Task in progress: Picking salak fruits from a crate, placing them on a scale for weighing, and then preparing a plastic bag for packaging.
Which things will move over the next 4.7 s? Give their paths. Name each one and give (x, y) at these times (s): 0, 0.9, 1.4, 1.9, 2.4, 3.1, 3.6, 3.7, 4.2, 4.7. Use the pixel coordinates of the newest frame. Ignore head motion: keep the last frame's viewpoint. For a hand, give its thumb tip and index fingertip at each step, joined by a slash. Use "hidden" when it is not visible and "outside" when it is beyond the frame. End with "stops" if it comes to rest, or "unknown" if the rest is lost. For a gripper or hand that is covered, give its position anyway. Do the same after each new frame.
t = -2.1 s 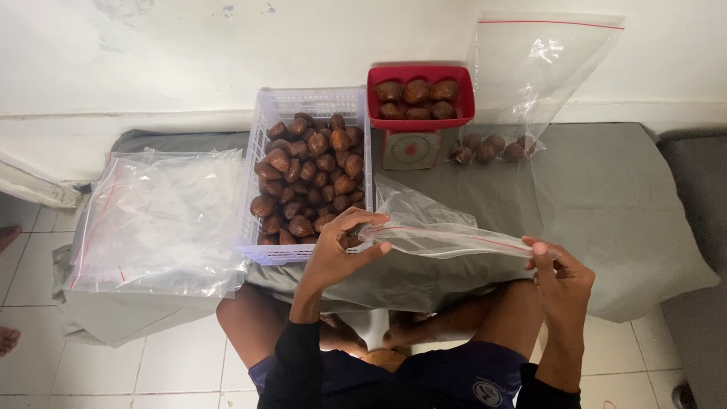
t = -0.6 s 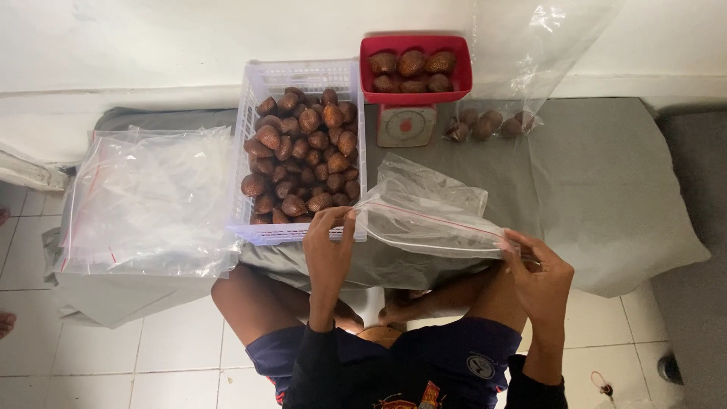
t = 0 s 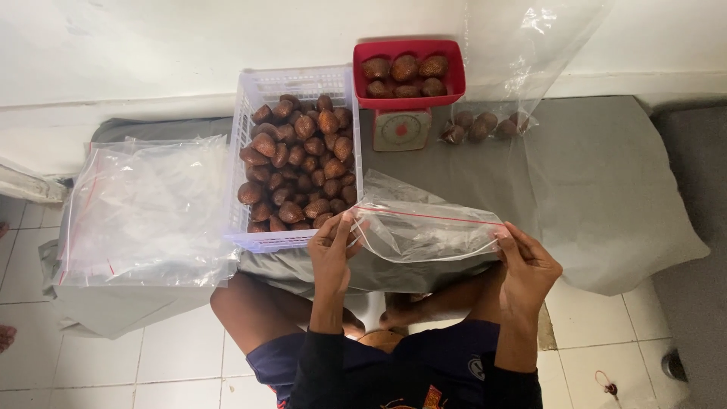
clear plastic zip bag with red seal: (423, 223) (412, 232) (422, 241) (418, 229) (422, 224) (421, 227) (421, 239) (421, 238) (420, 251) (431, 227)
left hand: (350, 216)/(353, 211) (333, 219)/(340, 226) (341, 226)/(341, 233) (361, 234)/(350, 225) (356, 225)/(349, 211) (358, 226)/(358, 212) (352, 229)/(358, 227) (350, 228)/(357, 224) (337, 222)/(341, 222) (367, 271)/(357, 239)
right hand: (501, 232)/(511, 223) (491, 240)/(478, 241) (503, 238)/(513, 261) (475, 248)/(482, 218) (485, 239)/(503, 219) (489, 238)/(493, 228) (493, 243)/(491, 235) (493, 243)/(489, 236) (502, 247)/(495, 249) (493, 275)/(513, 259)

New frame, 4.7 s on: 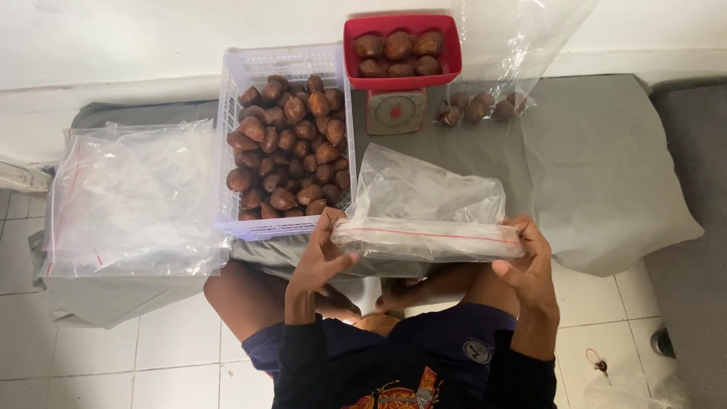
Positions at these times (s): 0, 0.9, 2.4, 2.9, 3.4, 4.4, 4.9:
clear plastic zip bag with red seal: (425, 214) (420, 206) (412, 202) (402, 215) (409, 233) (408, 218) (415, 204)
left hand: (360, 259)/(349, 227) (375, 226)/(357, 209) (345, 211)/(346, 201) (335, 213)/(343, 212) (335, 215)/(341, 219) (345, 219)/(347, 243) (361, 217)/(363, 197)
right hand: (489, 261)/(508, 244) (496, 221)/(501, 219) (483, 212)/(484, 201) (472, 220)/(467, 213) (485, 221)/(480, 228) (470, 239)/(480, 230) (459, 242)/(474, 223)

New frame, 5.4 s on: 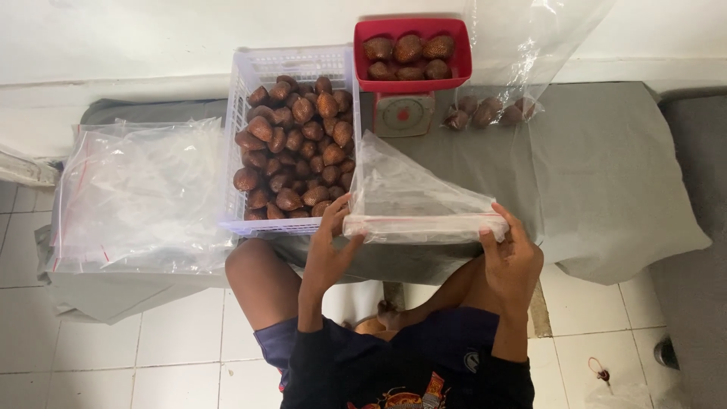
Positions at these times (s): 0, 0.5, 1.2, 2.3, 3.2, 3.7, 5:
clear plastic zip bag with red seal: (418, 202) (428, 209) (427, 217) (427, 246) (422, 218) (425, 203) (442, 213)
left hand: (368, 236)/(352, 191) (369, 213)/(359, 195) (361, 215)/(357, 201) (349, 218)/(359, 220) (353, 235)/(344, 206) (378, 269)/(355, 203) (374, 221)/(359, 205)
right hand: (483, 229)/(495, 207) (493, 224)/(513, 215) (496, 227)/(504, 212) (503, 242)/(488, 241) (483, 260)/(492, 249) (480, 268)/(495, 211) (505, 235)/(525, 225)

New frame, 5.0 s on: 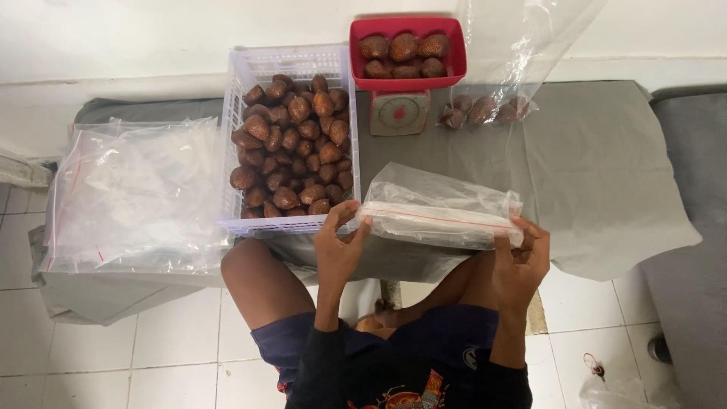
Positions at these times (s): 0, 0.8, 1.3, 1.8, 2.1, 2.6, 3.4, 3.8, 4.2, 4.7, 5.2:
clear plastic zip bag with red seal: (438, 210) (432, 211) (427, 233) (421, 243) (420, 238) (411, 245) (432, 204) (433, 206) (429, 206) (435, 208) (440, 201)
left hand: (371, 219)/(356, 203) (362, 211)/(360, 201) (362, 218)/(369, 215) (342, 214)/(352, 222) (348, 219)/(351, 232) (352, 236)/(345, 254) (345, 223)/(343, 210) (341, 229)/(361, 196) (378, 259)/(358, 194) (376, 217)/(357, 194) (374, 213)/(358, 195)
right hand: (501, 231)/(520, 221) (495, 229)/(510, 212) (489, 226)/(487, 217) (498, 239)/(481, 239) (509, 239)/(512, 255) (484, 251)/(472, 256) (472, 244)/(510, 202) (474, 249)/(515, 205) (471, 265)/(515, 199) (500, 234)/(509, 209) (512, 221)/(519, 211)

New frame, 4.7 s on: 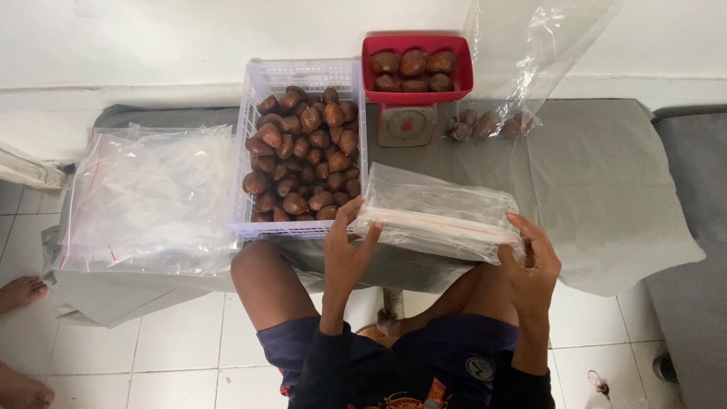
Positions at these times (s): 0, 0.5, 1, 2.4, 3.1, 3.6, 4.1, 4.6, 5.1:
clear plastic zip bag with red seal: (438, 216) (444, 209) (442, 215) (424, 248) (417, 233) (413, 226) (437, 220) (437, 223) (433, 198)
left hand: (382, 223)/(363, 201) (380, 220)/(365, 203) (380, 217)/(370, 199) (351, 221)/(359, 228) (344, 228)/(350, 238) (349, 228)/(344, 212) (365, 247)/(382, 223) (386, 256)/(370, 199) (367, 222)/(355, 205)
right hand: (502, 243)/(511, 218) (513, 231)/(521, 220) (513, 230)/(523, 220) (498, 254)/(487, 248) (487, 262)/(486, 241) (471, 249)/(462, 220) (489, 256)/(512, 208) (465, 274)/(520, 210) (499, 239)/(525, 221)

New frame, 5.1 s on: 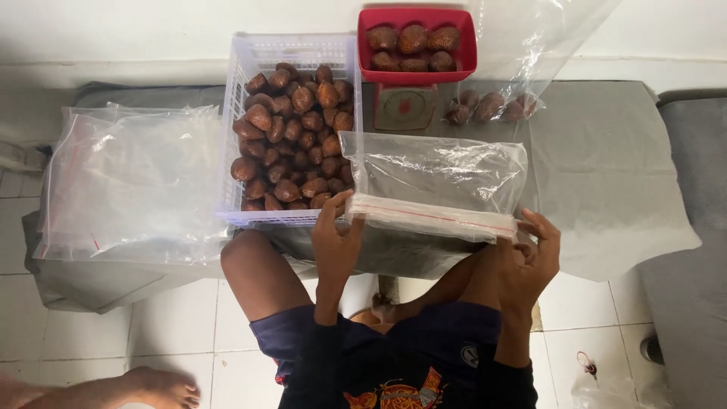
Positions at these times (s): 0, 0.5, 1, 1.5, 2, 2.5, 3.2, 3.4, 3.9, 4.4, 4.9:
clear plastic zip bag with red seal: (433, 187) (430, 183) (425, 197) (420, 230) (422, 230) (423, 243) (424, 237) (419, 243) (417, 227) (435, 215) (434, 216)
left hand: (363, 212)/(351, 194) (362, 207)/(351, 191) (350, 207)/(357, 200) (347, 214)/(359, 212) (340, 216)/(350, 220) (341, 226)/(337, 232) (349, 220)/(351, 232) (342, 220)/(343, 225) (357, 225)/(361, 225) (377, 203)/(367, 186) (379, 224)/(400, 187)
right hand: (500, 231)/(528, 212) (492, 227)/(508, 215) (499, 227)/(507, 213) (499, 237)/(490, 226) (509, 233)/(498, 236) (514, 252)/(514, 262) (506, 240)/(506, 252) (496, 243)/(483, 258) (495, 217)/(486, 205) (486, 218)/(500, 210) (492, 240)/(474, 225)

